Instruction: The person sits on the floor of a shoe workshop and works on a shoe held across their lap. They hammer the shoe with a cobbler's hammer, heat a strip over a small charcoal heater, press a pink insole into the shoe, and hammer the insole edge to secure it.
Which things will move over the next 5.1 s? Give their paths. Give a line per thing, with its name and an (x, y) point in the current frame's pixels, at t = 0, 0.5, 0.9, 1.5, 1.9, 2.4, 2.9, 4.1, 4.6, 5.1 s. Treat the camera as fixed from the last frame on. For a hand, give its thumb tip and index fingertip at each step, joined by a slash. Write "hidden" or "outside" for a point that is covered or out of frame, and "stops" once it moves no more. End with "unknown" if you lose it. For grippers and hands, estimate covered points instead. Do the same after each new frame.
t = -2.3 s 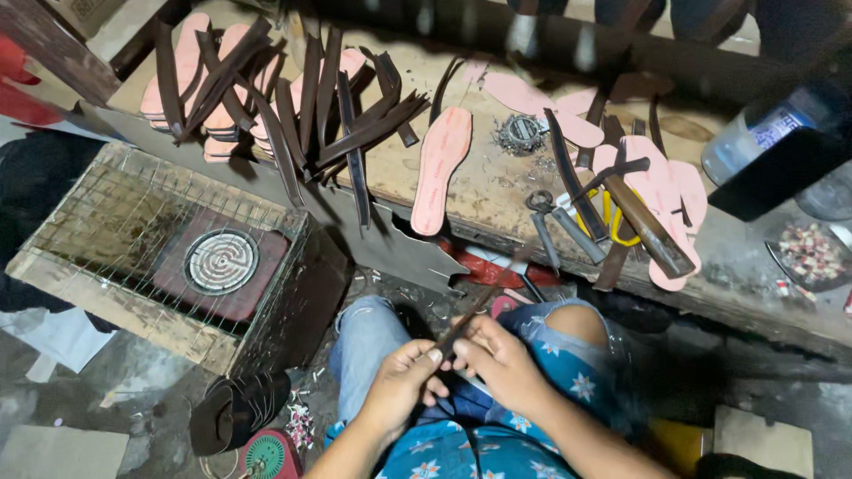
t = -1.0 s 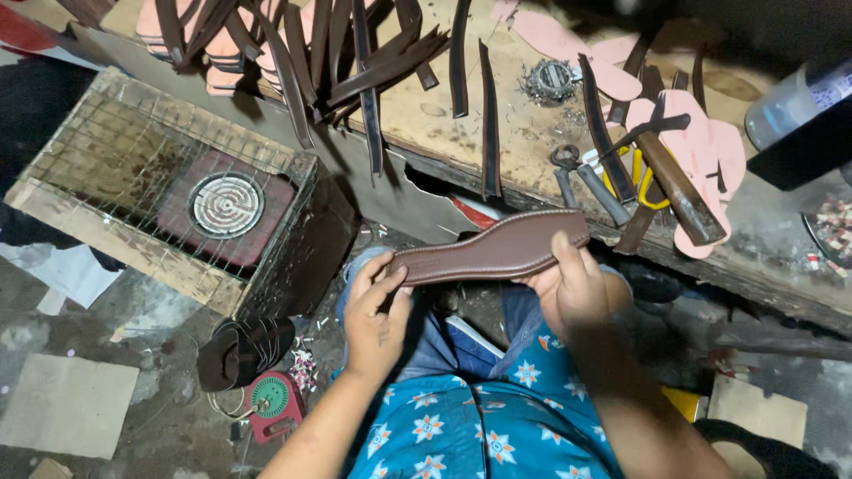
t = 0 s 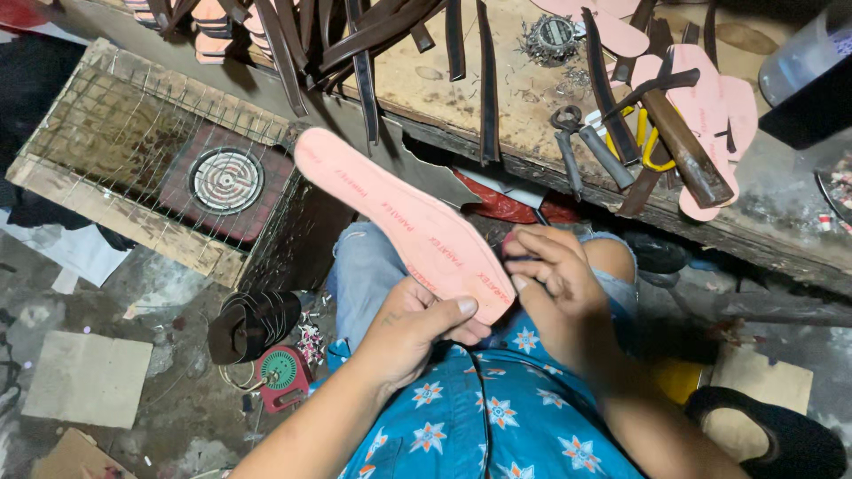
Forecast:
pink and brown insole: (406, 224) (402, 218) (451, 249) (541, 316) (511, 263) (454, 216) (469, 239) hidden hidden (492, 193)
wooden shoe last: hidden hidden hidden hidden hidden hidden outside outside outside (333, 110)
left hand: (470, 306)/(485, 298) (467, 310)/(478, 292) (391, 224)/(396, 194) (482, 345)/(496, 332) (470, 313)/(479, 283) (432, 276)/(435, 259) (454, 303)/(439, 251) outside outside unknown
right hand: (518, 283)/(512, 254) (505, 304)/(495, 295) (521, 297)/(510, 285) (587, 309)/(602, 282) (730, 407)/(760, 407) (758, 443)/(773, 444) (465, 288)/(456, 264) unknown

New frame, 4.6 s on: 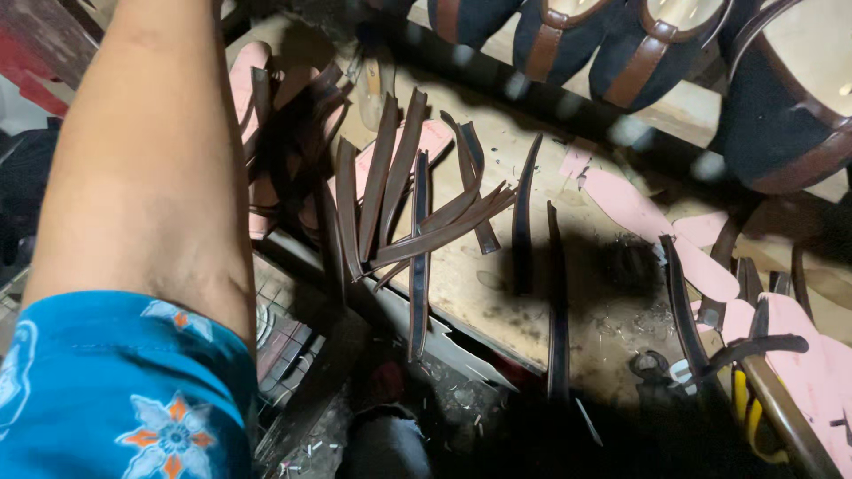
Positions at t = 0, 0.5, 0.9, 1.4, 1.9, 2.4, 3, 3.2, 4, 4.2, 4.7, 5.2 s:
wooden shoe last: (287, 264) outside outside outside outside outside outside outside outside outside outside outside

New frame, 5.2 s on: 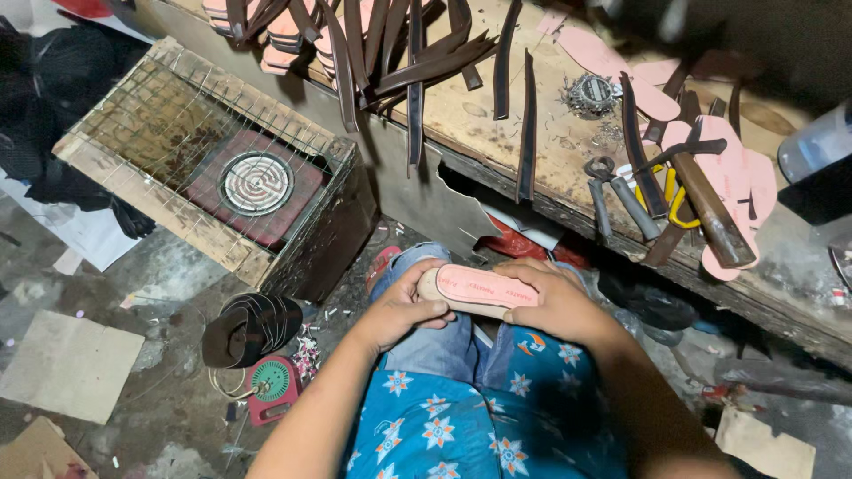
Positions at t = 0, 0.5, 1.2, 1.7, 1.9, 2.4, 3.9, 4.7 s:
wooden shoe last: (495, 303) (496, 307) (496, 311) (493, 313) (494, 310) (492, 283) (503, 312) (495, 298)
left hand: (444, 307)/(446, 266) (439, 311)/(443, 269) (442, 319)/(446, 271) (441, 321)/(446, 270) (444, 321)/(446, 268) (411, 303)/(415, 280) (441, 284)/(440, 268) (456, 304)/(449, 259)
right hand: (510, 321)/(498, 271) (505, 325)/(495, 277) (497, 325)/(493, 277) (490, 327)/(485, 279) (488, 326)/(485, 280) (560, 306)/(568, 270) (583, 311)/(579, 293) (482, 303)/(477, 261)

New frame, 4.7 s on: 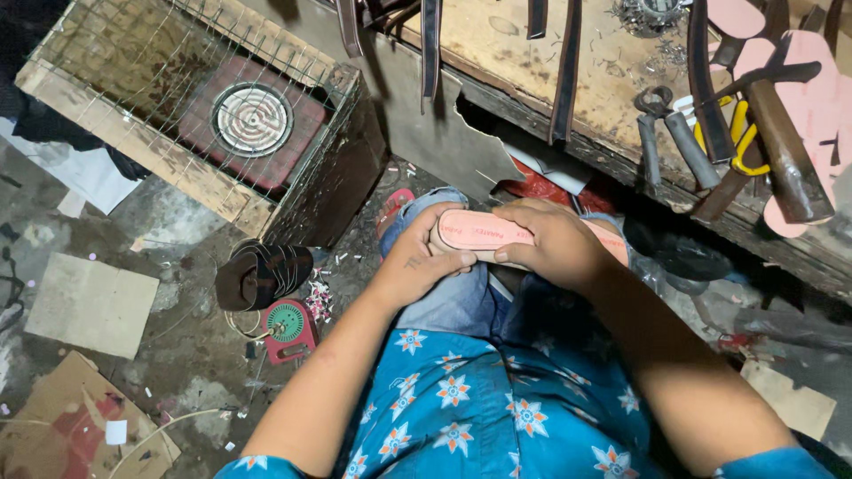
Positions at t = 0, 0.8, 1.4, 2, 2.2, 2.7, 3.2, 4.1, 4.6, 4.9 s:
pink and brown insole: (522, 236) (525, 245) (532, 237) (533, 235) (537, 243) (545, 254) (541, 256) (544, 251) (538, 242) (542, 245)
wooden shoe last: (516, 253) (524, 257) (530, 255) (531, 254) (528, 260) (541, 268) (538, 269) (542, 265) (539, 257) (541, 258)
left hand: (473, 260)/(466, 210) (476, 273)/(472, 224) (474, 264)/(470, 218) (476, 262)/(473, 214) (480, 272)/(479, 223) (477, 280)/(474, 232) (475, 277)/(472, 230) (472, 271)/(475, 228) (471, 258)/(475, 223) (469, 266)/(474, 226)
right hand: (501, 258)/(498, 212) (498, 271)/(493, 224) (626, 45)/(626, 30) (547, 141)/(543, 130) (491, 228)/(487, 218) (459, 260)/(464, 255) (452, 260)/(458, 255) (448, 252)/(447, 244) stops

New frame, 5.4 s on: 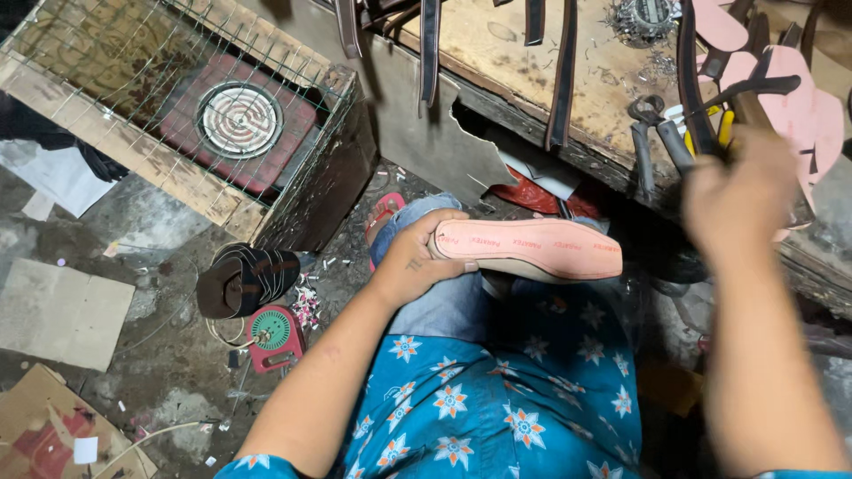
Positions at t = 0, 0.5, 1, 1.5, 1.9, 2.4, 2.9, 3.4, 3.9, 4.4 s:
pink and brown insole: (528, 246) (535, 243) (545, 240) (544, 236) (538, 231) stops
wooden shoe last: (524, 267) (530, 263) (541, 259) (538, 253) (531, 249) (531, 251) (534, 253) (536, 253) (536, 254) (529, 255)
cobbler's hammer with wooden handle: (759, 133) (760, 141) (515, 265) (524, 226) (517, 236) (529, 236) (505, 241) (511, 247) (531, 258) (568, 240)
left hand: (472, 269)/(469, 222) (477, 261)/(475, 216) (479, 257)/(480, 213) (480, 256)/(479, 213) (476, 253)/(479, 194) (476, 254)/(479, 204) (475, 255)/(473, 214) (473, 256)/(474, 206) (475, 257)/(475, 213) (477, 258)/(475, 214)
right hand: (689, 171)/(718, 148) (694, 206)/(708, 198) (521, 294)/(531, 279) (522, 267)/(534, 245) (530, 284)/(535, 228) (540, 288)/(549, 228) (533, 284)/(535, 230) (533, 290)/(535, 233) (525, 296)/(524, 283) (538, 284)/(535, 280)

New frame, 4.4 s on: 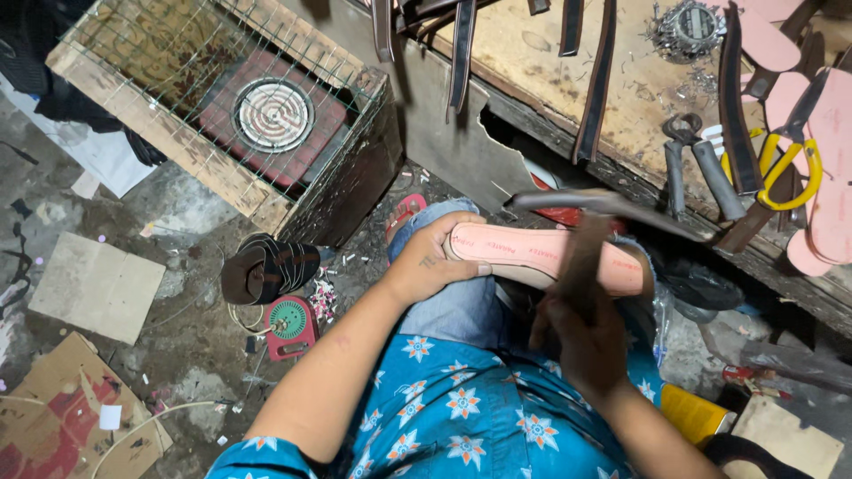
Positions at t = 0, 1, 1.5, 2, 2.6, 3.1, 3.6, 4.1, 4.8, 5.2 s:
pink and brown insole: (546, 254) (534, 251) (570, 257) (569, 260) (583, 288) (556, 280) (544, 277) (550, 271) (551, 265) (551, 264)
wooden shoe last: (539, 274) (535, 274) (586, 284) (562, 345) (571, 377) (558, 312) (542, 295) (548, 288) (550, 282) (549, 281)
cobbler's hammer with wooden handle: (580, 262) (653, 254) (815, 202) (801, 218) stops
metal pincers with grey handles: (691, 162) (691, 162) (691, 162) (691, 162) (691, 162) (691, 162) (691, 162) (691, 162) (695, 163) (835, 153)
left hand: (486, 272)/(488, 228) (480, 268)/(477, 224) (560, 307)/(594, 230) (519, 257)/(616, 307) (527, 332)/(620, 347) (561, 330)/(571, 253) (581, 332)/(603, 288) (590, 322)/(605, 286) (595, 315)/(603, 276) (593, 316)/(600, 277)
right hand: (546, 305)/(544, 300) (637, 287)/(657, 267) (796, 242)/(841, 228) (653, 321)/(672, 237) (640, 343)/(629, 298) (638, 344)/(639, 298) (615, 332)/(619, 297) (620, 323)/(624, 287) (691, 187)/(708, 169) outside

